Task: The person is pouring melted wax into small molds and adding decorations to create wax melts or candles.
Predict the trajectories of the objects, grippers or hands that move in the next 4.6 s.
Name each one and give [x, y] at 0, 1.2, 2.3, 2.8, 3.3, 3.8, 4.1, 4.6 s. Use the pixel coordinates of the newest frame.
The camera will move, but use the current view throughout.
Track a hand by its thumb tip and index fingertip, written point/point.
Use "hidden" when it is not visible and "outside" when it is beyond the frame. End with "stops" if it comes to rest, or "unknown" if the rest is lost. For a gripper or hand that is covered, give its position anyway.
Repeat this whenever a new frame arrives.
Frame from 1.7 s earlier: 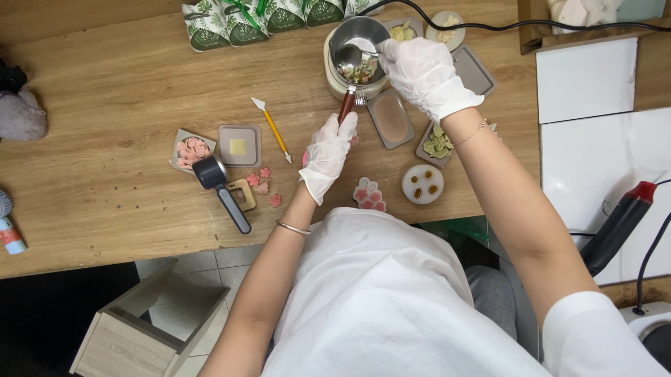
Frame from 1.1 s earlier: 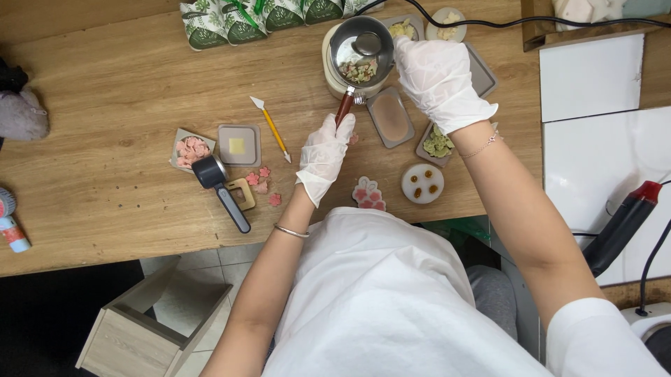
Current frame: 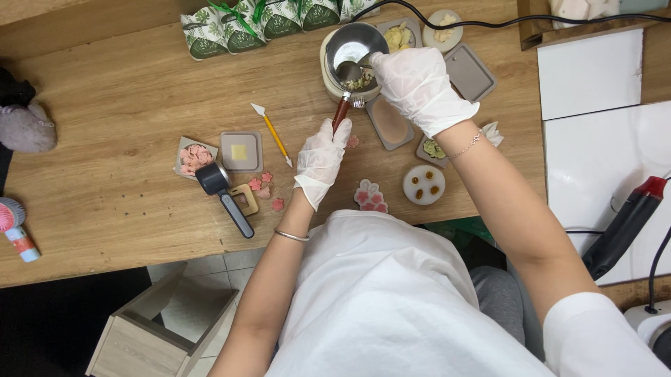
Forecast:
metal spoon: [359, 67] [374, 65] [371, 59] [361, 63] [378, 57] [369, 69] [373, 64] [378, 62]
right hand: [385, 61]/[389, 64] [401, 68]/[402, 69] [398, 72]/[398, 71] [388, 70]/[390, 72] [400, 65]/[401, 65] [395, 71]/[396, 72] [395, 71]/[396, 69] [403, 66]/[402, 65]

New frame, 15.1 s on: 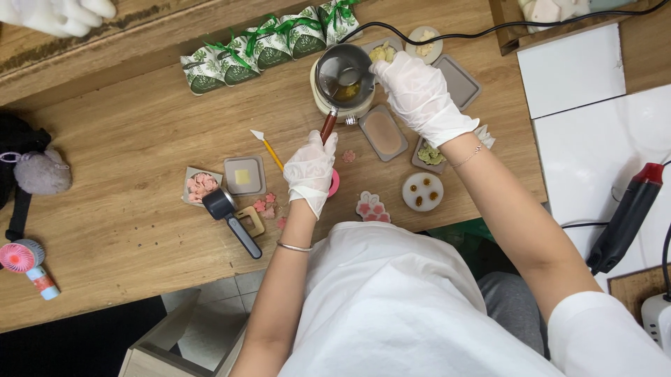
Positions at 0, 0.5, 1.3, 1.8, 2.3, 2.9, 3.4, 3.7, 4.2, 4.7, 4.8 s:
right hand: [388, 84]/[379, 69] [380, 89]/[370, 77] [377, 99]/[366, 79] [377, 102]/[364, 84] [378, 99]/[367, 81] [381, 93]/[368, 76] [381, 99]/[367, 86] [377, 101]/[365, 86] [375, 98]/[367, 85] [378, 96]/[368, 81] [377, 94]/[368, 79]

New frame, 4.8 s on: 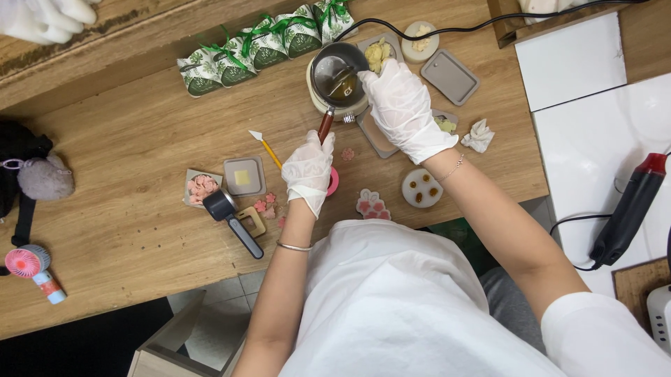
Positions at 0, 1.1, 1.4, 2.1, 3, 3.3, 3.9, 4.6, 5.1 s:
metal spoon: [349, 73] [354, 76] [352, 88] [349, 72] [348, 80] [348, 77] [344, 62] [348, 72] [344, 89]
right hand: [373, 92]/[363, 77] [375, 97]/[368, 79] [372, 103]/[365, 87] [375, 99]/[360, 78] [371, 94]/[362, 77] [369, 96]/[360, 76] [366, 89]/[356, 67] [366, 91]/[363, 75] [359, 102]/[357, 90]

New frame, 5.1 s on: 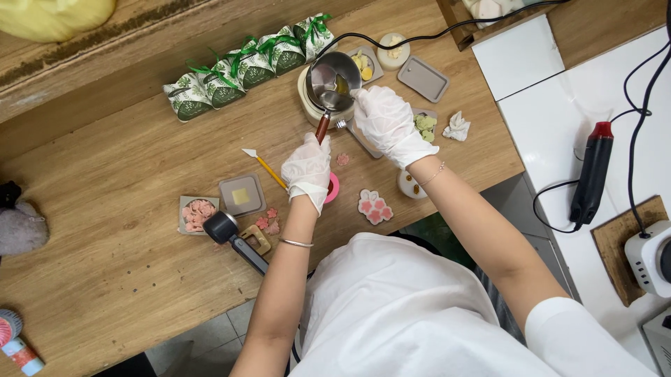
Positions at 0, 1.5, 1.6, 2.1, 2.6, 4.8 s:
small steel saucepan with wooden handle: [333, 85] [340, 83] [339, 83] [332, 87] [326, 86] [308, 89]
metal spoon: [344, 93] [349, 86] [355, 72] [351, 74] [348, 86] [321, 92]
right hand: [359, 103]/[355, 93] [371, 88]/[367, 81] [375, 83]/[369, 69] [374, 85]/[368, 71] [367, 88]/[375, 56] outside

